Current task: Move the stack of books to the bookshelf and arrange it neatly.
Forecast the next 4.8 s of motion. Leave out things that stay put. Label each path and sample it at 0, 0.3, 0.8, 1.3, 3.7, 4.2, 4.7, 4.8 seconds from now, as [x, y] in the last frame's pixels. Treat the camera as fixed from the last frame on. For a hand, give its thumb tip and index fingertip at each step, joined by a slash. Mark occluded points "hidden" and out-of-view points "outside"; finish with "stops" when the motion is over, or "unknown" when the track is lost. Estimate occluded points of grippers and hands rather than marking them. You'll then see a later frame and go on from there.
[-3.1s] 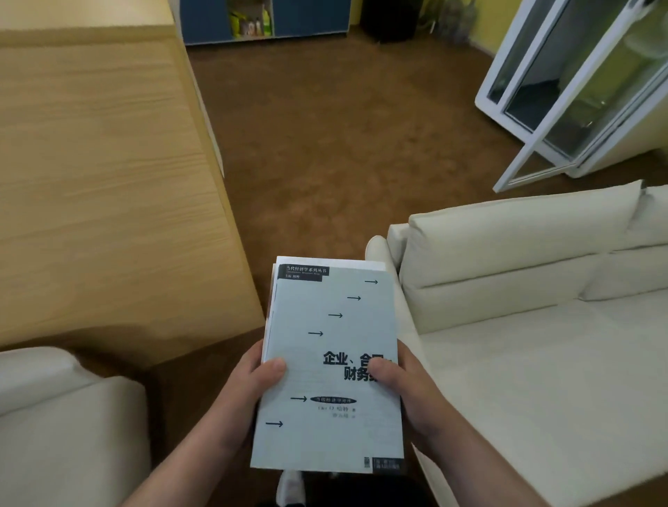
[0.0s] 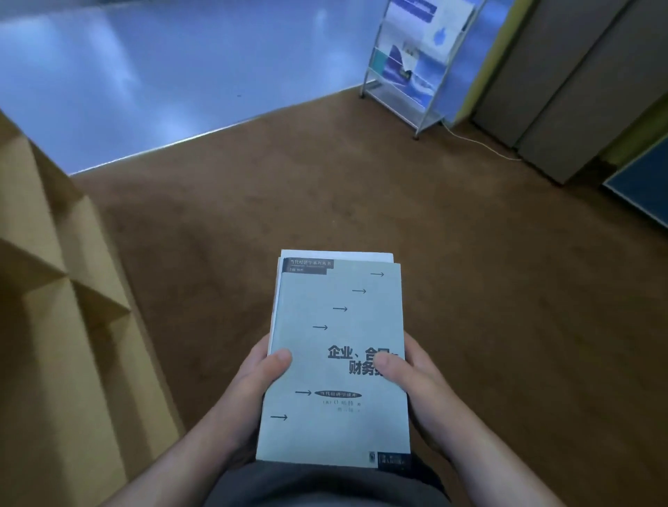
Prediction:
stack of books with pale blue cover: [335, 359] [289, 290] [263, 245] [162, 305] [110, 353] outside outside outside
left hand: [294, 369]/[306, 345] [252, 298]/[265, 283] [250, 253]/[247, 263] [146, 318]/[150, 328] unknown
right hand: [377, 368]/[365, 332] [319, 275]/[306, 263] [281, 217]/[258, 225] [166, 274]/[155, 287] [125, 328]/[69, 353] [5, 343]/outside outside outside

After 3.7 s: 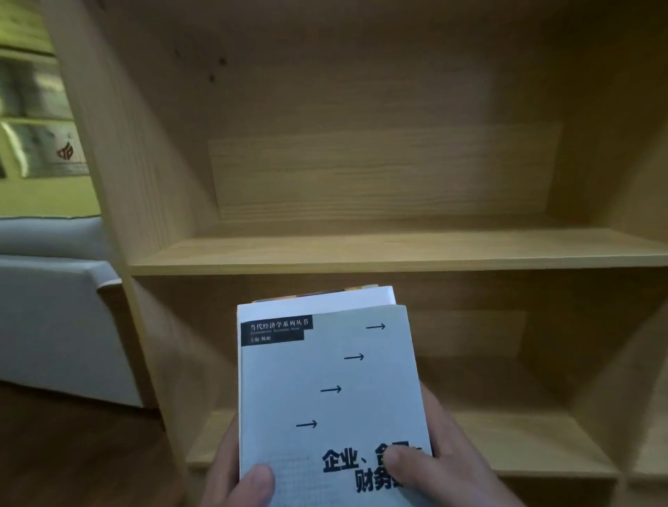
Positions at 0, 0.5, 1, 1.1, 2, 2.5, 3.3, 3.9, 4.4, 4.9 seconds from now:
stack of books with pale blue cover: [332, 410] [289, 210] [278, 195] [279, 197] [225, 190] [208, 196] [221, 188] [221, 187] [220, 186] [213, 181]
right hand: [379, 454]/[363, 354] [326, 204]/[317, 146] [300, 194]/[302, 171] [301, 200]/[303, 183] [255, 227]/[252, 202] [227, 216]/[237, 193] [237, 219]/[247, 179] [238, 224]/[253, 168] [238, 222]/[256, 180] [276, 237]/[278, 215]

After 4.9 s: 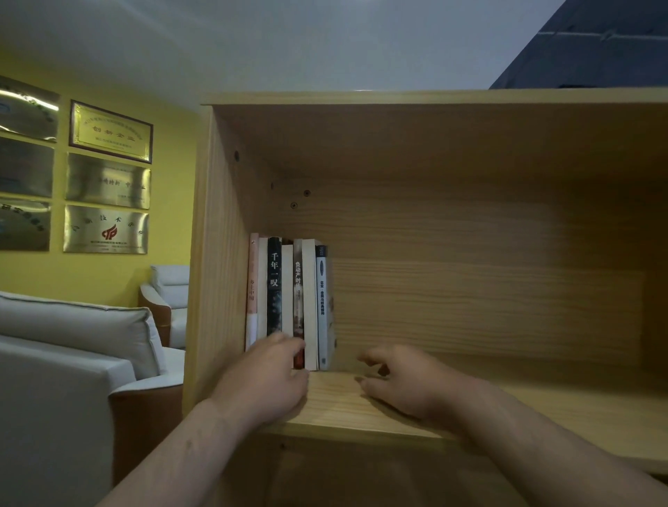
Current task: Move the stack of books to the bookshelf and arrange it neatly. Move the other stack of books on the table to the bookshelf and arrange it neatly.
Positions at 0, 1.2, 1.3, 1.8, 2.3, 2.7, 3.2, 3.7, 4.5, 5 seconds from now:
stack of books with pale blue cover: [289, 303] [287, 321] [287, 321] [287, 321] [287, 321] [287, 321] [287, 321] hidden hidden hidden

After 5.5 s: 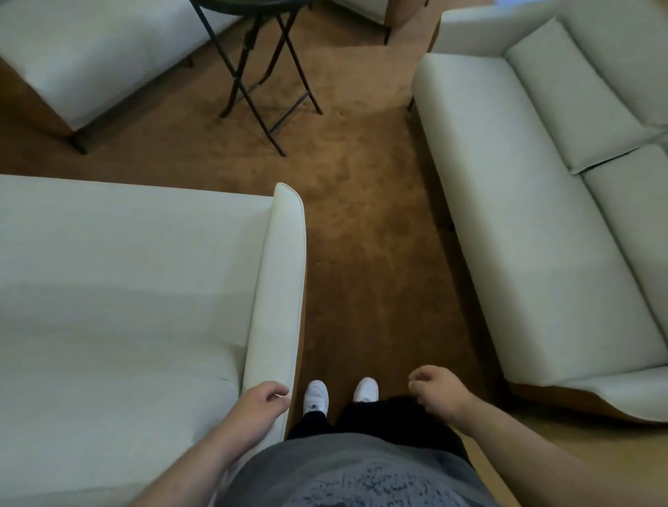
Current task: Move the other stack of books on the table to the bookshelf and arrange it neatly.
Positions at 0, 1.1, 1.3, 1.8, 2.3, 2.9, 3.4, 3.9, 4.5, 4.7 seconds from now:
left hand: [286, 394]/[290, 387] [328, 184]/[324, 190] [322, 159]/[320, 167] [310, 95]/[311, 98] [326, 63]/[324, 71] [350, 19]/[348, 28] outside outside outside outside
right hand: [411, 383]/[406, 381] [444, 194]/[441, 194] [434, 168]/[431, 168] [404, 105]/[401, 103] [415, 72]/[413, 75] [431, 30]/[429, 34] outside outside outside outside

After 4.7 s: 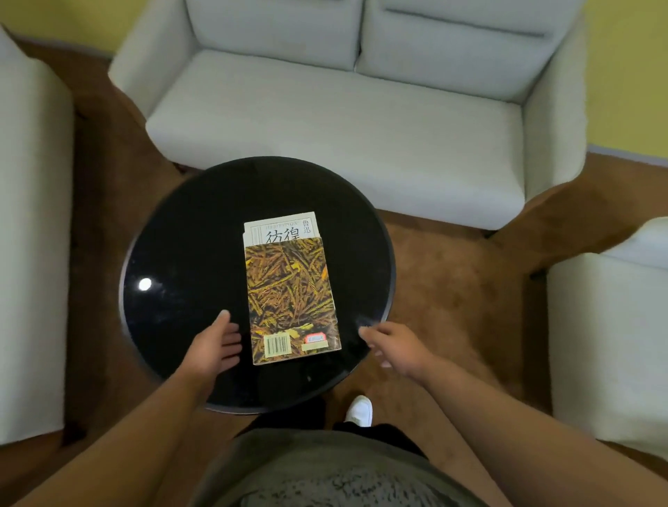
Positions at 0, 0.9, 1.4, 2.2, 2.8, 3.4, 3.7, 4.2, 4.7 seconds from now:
stack of books with brown patterned cover: [291, 292] [291, 280] [291, 287] [317, 337] [283, 359] outside outside outside outside
left hand: [229, 314]/[238, 326] [262, 257]/[276, 279] [255, 266]/[276, 286] [282, 323]/[301, 342] [263, 417]/[255, 363] outside outside outside outside
right hand: [360, 328]/[361, 339] [307, 261]/[321, 272] [301, 265]/[311, 287] [333, 328]/[338, 331] [318, 385]/[313, 329] outside/[91, 501] outside outside outside

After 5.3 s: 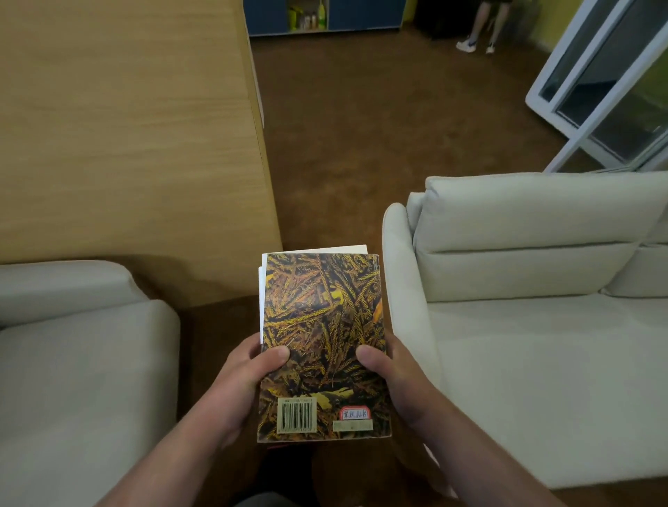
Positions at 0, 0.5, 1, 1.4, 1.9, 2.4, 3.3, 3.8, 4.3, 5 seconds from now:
stack of books with brown patterned cover: [323, 344] [327, 199] [387, 139] [413, 118] [411, 93] [375, 60] [325, 25] [273, 31] [226, 27] [178, 20]
left hand: [294, 349]/[288, 330] [304, 187]/[305, 203] [379, 122]/[369, 143] [399, 110]/[394, 121] [397, 88]/[397, 100] [364, 50]/[361, 69] [321, 22]/[315, 43] [271, 31]/[268, 47] [228, 25]/[226, 41] [187, 12]/[186, 36]
right hand: [350, 349]/[346, 323] [344, 200]/[344, 209] [406, 134]/[400, 150] [430, 111]/[424, 126] [420, 78]/[421, 105] [382, 51]/[383, 69] [335, 9]/[328, 27] [279, 16]/[273, 34] [231, 10]/[224, 31] outside/[167, 30]

